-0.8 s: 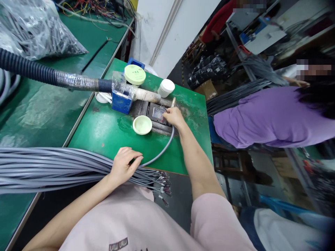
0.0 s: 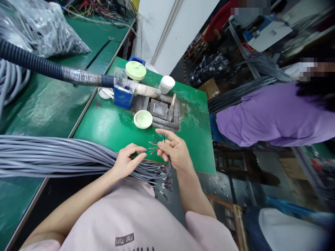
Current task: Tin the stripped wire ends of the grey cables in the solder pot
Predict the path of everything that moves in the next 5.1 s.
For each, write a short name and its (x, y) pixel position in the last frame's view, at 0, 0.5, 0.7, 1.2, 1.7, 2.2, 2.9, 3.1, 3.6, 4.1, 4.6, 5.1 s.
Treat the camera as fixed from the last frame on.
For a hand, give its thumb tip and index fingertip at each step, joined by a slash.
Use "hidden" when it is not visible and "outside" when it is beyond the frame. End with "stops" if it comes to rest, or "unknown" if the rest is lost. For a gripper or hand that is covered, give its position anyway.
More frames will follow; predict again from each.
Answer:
grey cable with stripped wire ends: (169, 166) (167, 176) (167, 177) (164, 180) (164, 181) (162, 181) (159, 179) (159, 179) (159, 181) (158, 180) (158, 179) (158, 184)
left hand: (145, 154)/(146, 152) (143, 158)/(146, 156) (144, 160)/(146, 158) (148, 166)/(148, 161) (148, 168)/(148, 162) (155, 166)/(152, 163) (151, 157)/(145, 160) (152, 157)/(147, 160) (158, 156)/(148, 159) (159, 154)/(148, 158) (157, 155)/(148, 159) (155, 160)/(149, 160)
right hand: (157, 142)/(154, 131) (153, 155)/(151, 138) (153, 156)/(152, 138) (152, 159)/(152, 139) (152, 158)/(153, 139) (155, 157)/(158, 139) (152, 159)/(158, 141) (154, 159)/(160, 142) (155, 160)/(155, 141) (154, 159)/(153, 141) (154, 159)/(153, 142) (152, 164)/(153, 145)

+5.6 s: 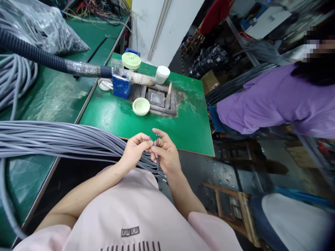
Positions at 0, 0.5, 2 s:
grey cable with stripped wire ends: (158, 162) (159, 157) (154, 144)
left hand: (154, 141)/(150, 143) (153, 138)/(150, 142) (150, 127)/(147, 132)
right hand: (151, 147)/(153, 131) (153, 141)/(153, 141) (148, 128)/(150, 133)

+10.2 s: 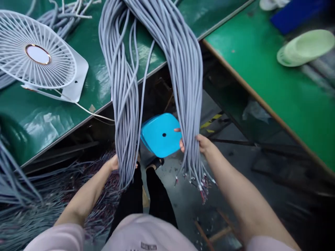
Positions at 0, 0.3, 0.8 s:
bundle of grey cables: (157, 24) (158, 71) (234, 99)
left hand: (128, 145)/(137, 154) (149, 190)/(161, 176) (229, 138)/(250, 141)
right hand: (198, 136)/(176, 130) (211, 143)/(193, 146) unknown

